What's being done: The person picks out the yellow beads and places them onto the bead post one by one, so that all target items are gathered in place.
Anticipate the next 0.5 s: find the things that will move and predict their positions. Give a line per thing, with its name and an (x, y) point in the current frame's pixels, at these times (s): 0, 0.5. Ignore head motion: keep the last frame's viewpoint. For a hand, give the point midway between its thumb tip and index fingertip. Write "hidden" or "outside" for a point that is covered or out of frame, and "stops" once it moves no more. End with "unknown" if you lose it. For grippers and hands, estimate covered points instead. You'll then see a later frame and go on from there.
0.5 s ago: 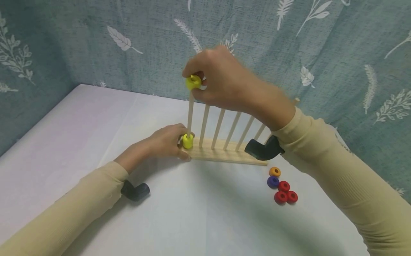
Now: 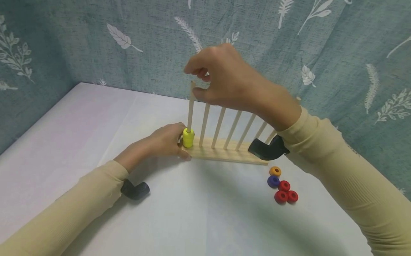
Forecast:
right hand: (186, 83) (197, 80)

